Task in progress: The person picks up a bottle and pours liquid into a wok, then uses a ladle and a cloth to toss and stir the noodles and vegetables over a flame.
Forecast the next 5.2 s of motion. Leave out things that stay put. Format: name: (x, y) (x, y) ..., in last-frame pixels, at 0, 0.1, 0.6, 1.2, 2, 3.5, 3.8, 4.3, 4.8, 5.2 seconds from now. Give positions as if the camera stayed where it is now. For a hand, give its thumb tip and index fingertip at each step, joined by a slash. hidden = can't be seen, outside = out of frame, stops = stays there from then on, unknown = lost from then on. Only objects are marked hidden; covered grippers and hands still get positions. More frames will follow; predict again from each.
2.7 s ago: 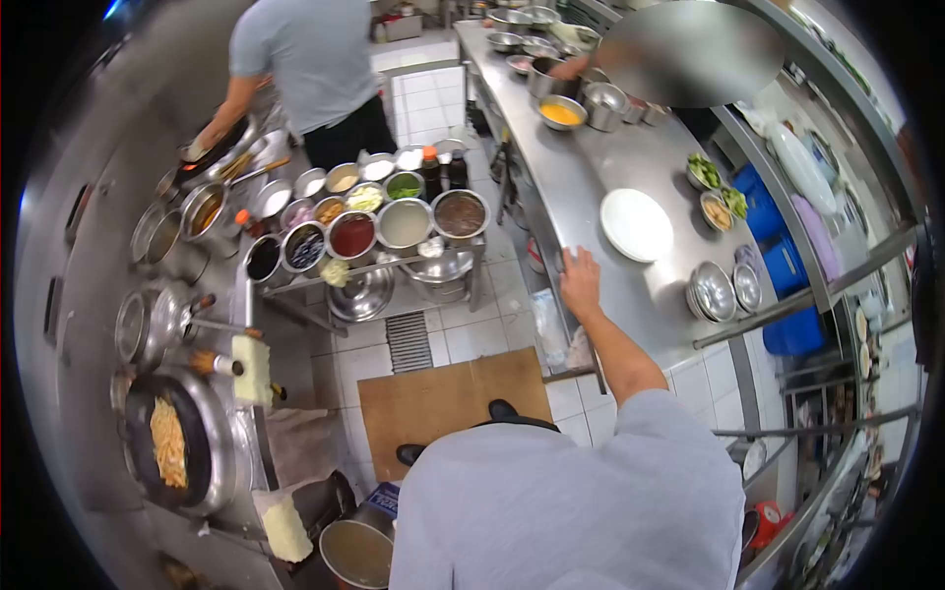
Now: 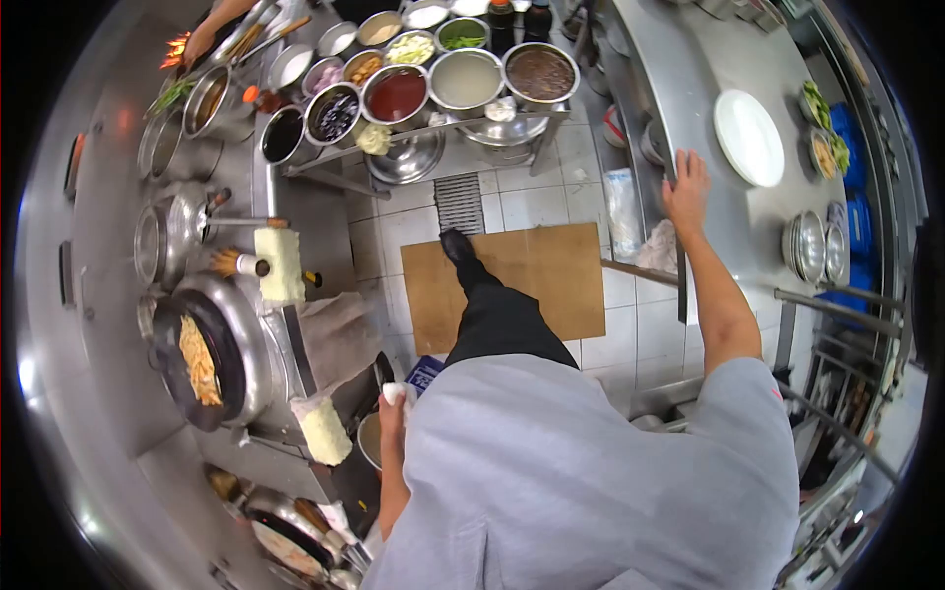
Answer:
white cloth: hidden (400, 398) (427, 419) (425, 401) (440, 410) hidden (473, 421) (497, 419) (501, 416) (477, 413)
right hand: (670, 177)/(682, 147) (668, 176)/(680, 147) (668, 177)/(682, 146) (665, 180)/(676, 149) (665, 185)/(678, 151) (444, 103)/(439, 98) (433, 116)/(431, 116) (384, 297)/(375, 302) (417, 302)/(405, 305) (416, 291)/(404, 294)

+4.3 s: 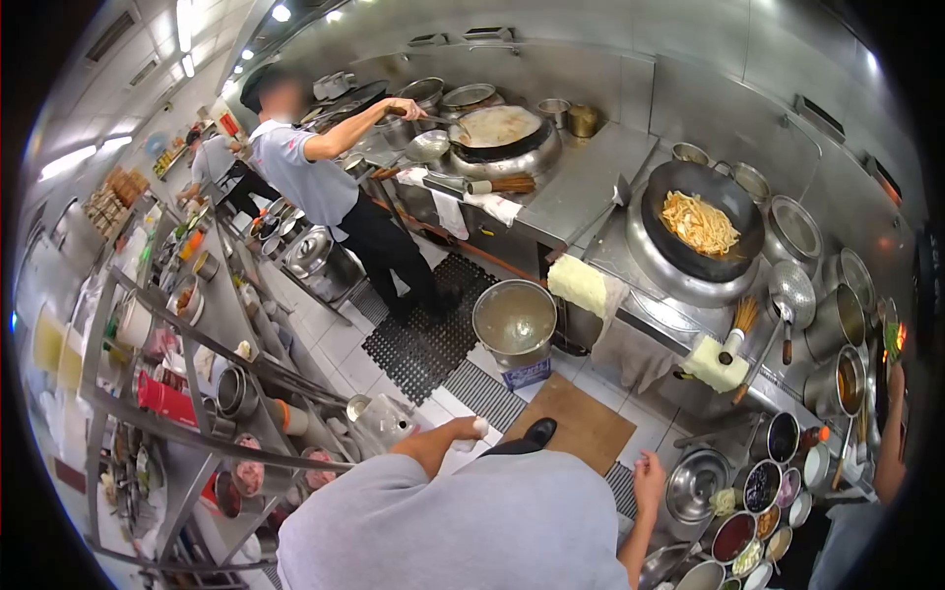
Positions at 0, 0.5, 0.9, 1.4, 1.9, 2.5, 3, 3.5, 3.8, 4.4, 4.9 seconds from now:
dark sauce bottle with blue cap: outside outside outside outside outside outside outside (799, 314) (751, 231) (760, 230) (788, 284)
white cloth: (481, 429) (482, 435) (501, 424) (510, 419) (542, 405) (540, 400) (526, 385) (535, 359) (509, 364) (522, 364) (533, 364)
left hand: (483, 436)/(480, 426) (485, 442)/(481, 431) (504, 432)/(501, 421) (518, 424)/(508, 420) (551, 422)/(547, 414) (548, 405)/(540, 393) (536, 392)/(528, 383) (544, 359)/(539, 362) (521, 358)/(516, 364) (529, 400)/(521, 404) (539, 372)/(537, 371)
right hand: (643, 460)/(645, 450) (619, 477)/(624, 466) (625, 481)/(630, 469) (727, 551)/(736, 544) unknown

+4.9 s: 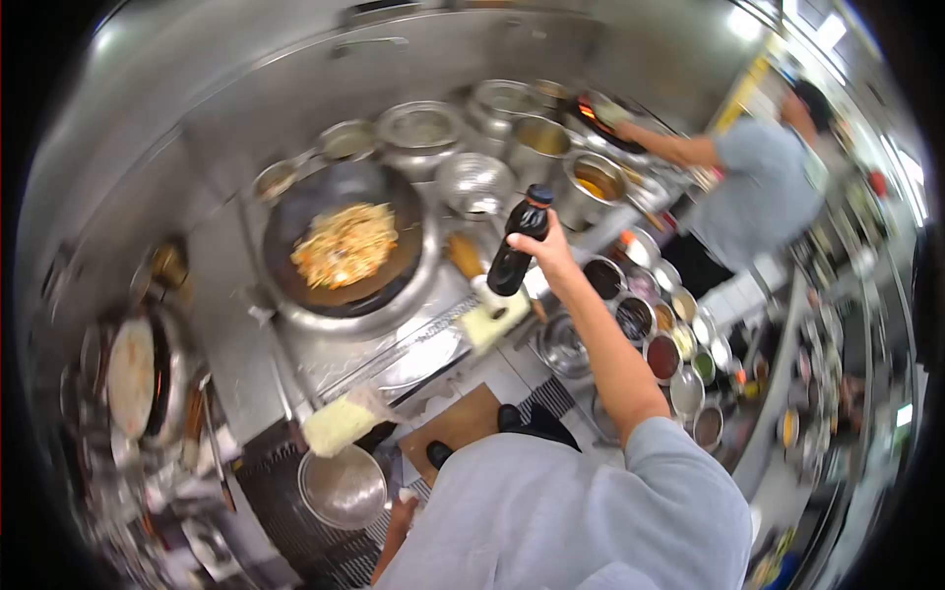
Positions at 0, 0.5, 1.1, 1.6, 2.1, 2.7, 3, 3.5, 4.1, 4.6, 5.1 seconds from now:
dark sauce bottle with blue cap: (518, 243) (777, 363) (759, 388) hidden hidden hidden hidden hidden hidden hidden hidden
white cloth: (406, 499) (440, 482) (496, 452) (485, 393) (377, 396) (350, 403) (390, 365) (385, 349) (416, 492) (437, 559) (373, 481)
right hand: (514, 236)/(528, 209) (747, 353)/(766, 352) (739, 381)/(750, 385) (726, 352)/(740, 350) (483, 368)/(468, 333) (492, 175)/(492, 152) (464, 164)/(464, 147) (453, 147)/(449, 139) (487, 362)/(486, 350) (449, 407)/(453, 406) (435, 431)/(413, 415)

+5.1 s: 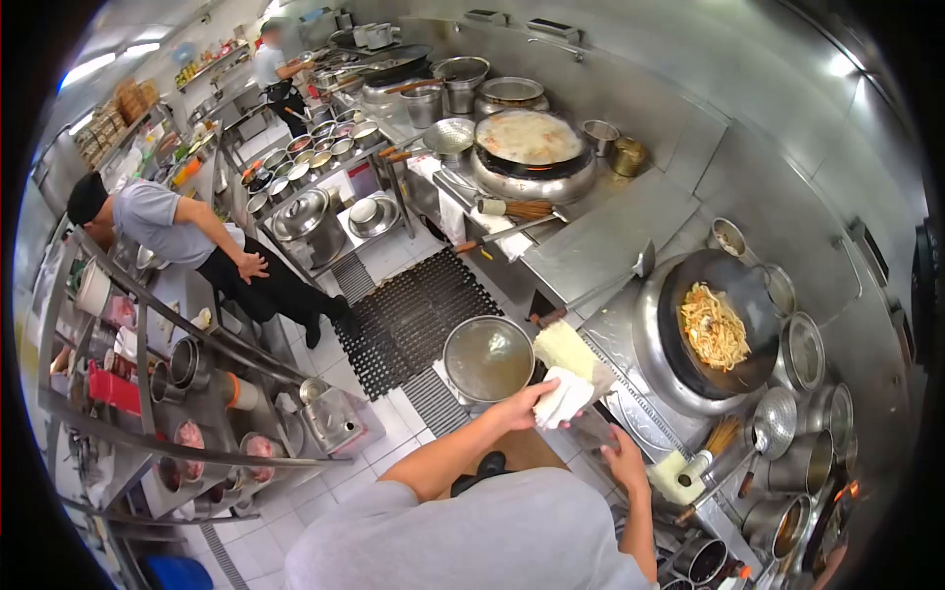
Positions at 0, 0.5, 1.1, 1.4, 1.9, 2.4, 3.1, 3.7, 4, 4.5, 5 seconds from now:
white cloth: (563, 398) (580, 459) (624, 427) (642, 385) (679, 359) (681, 370) (670, 386) (684, 361) stops
long steel ladle with wooden grip: (727, 475) (719, 478) (733, 467) (771, 442) (722, 404) (728, 397) (728, 392) (744, 403) (722, 377) (721, 397) (719, 387)
left hand: (554, 372)/(577, 385) (580, 435)/(605, 441) (629, 404)/(643, 412) (652, 365)/(657, 377) (690, 352)/(690, 351) (687, 366)/(689, 363) (680, 378)/(684, 370) (695, 346)/(694, 353) stops
right hand: (605, 448)/(615, 425) (671, 520)/(693, 514) (719, 488)/(713, 493) (736, 467)/(734, 468) (737, 470)/(749, 457) (750, 444)/(761, 423) (747, 445)/(760, 425) (751, 446)/(766, 431) (731, 421)/(746, 408) (755, 447)/(762, 426) (751, 443)/(758, 422)

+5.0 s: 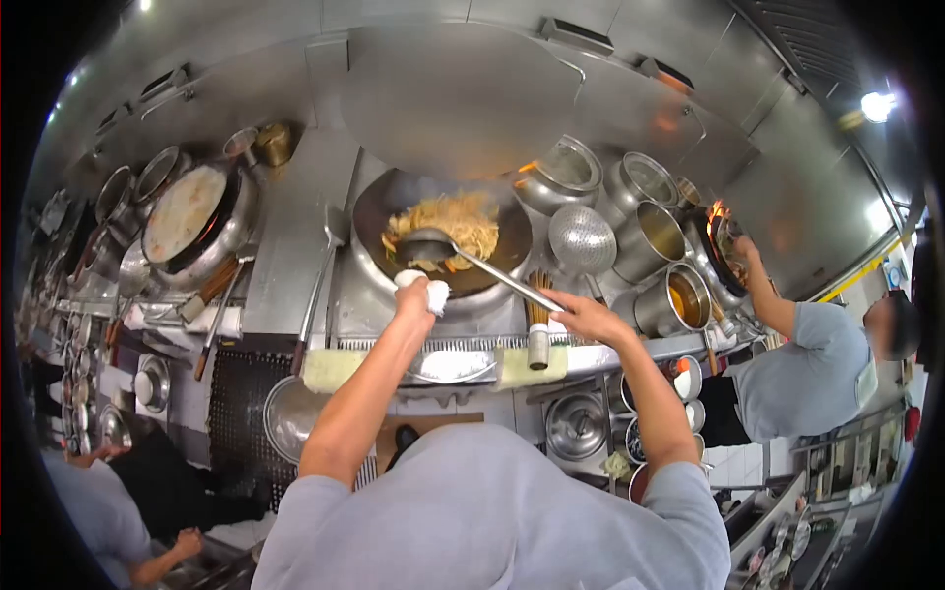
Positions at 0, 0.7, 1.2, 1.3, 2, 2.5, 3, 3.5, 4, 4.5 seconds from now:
white cloth: (425, 291) (423, 288) (416, 285) (410, 310) (365, 395) (412, 377) (403, 381) (381, 388) (367, 386) (430, 288)
long steel ladle with wooden grip: (490, 271) (556, 259) (496, 287) (486, 285) (568, 278) (670, 282) (697, 328) (658, 230) (493, 209) (507, 261)
left hand: (425, 274)/(426, 273) (428, 277)/(423, 271) (416, 268)/(422, 270) (406, 287)/(415, 291) (360, 375)/(367, 372) (409, 356)/(419, 355) (401, 365)/(407, 360) (375, 370)/(382, 365) (353, 365)/(369, 362) (432, 269)/(435, 270)
right hand: (553, 314)/(544, 288) (605, 292)/(598, 265) (536, 342)/(533, 322) (535, 330)/(528, 309) (599, 332)/(600, 305) (647, 325)/(647, 316) (693, 340)/(692, 342) (660, 292)/(668, 268) (507, 250)/(514, 229) (561, 309)/(550, 278)

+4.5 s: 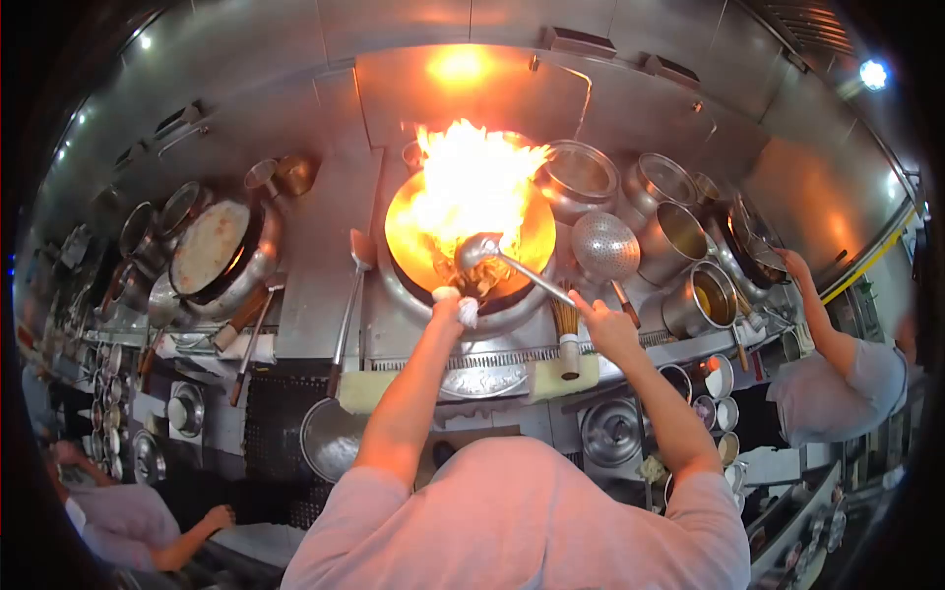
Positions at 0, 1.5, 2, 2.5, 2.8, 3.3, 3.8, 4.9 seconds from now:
white cloth: (459, 307) (455, 317) (469, 310) (462, 329) (465, 326) (463, 310) (434, 378) (392, 526)
long steel ladle with wooden grip: (532, 276) (602, 273) (527, 285) (515, 282) (529, 285) (524, 297) (606, 310) (608, 325)
left hand: (459, 287)/(463, 288) (458, 304)/(453, 298) (465, 291)/(467, 290) (462, 325)/(465, 319) (463, 313)/(464, 309) (462, 294)/(464, 293) (429, 356)/(438, 357) (397, 521)/(386, 514)
right hand: (587, 319)/(574, 289) (648, 296)/(633, 273) (581, 320)/(574, 294) (569, 320)/(560, 290) (575, 321)/(565, 291) (552, 360)/(560, 333) (606, 352)/(616, 334) (553, 462)/(550, 452)

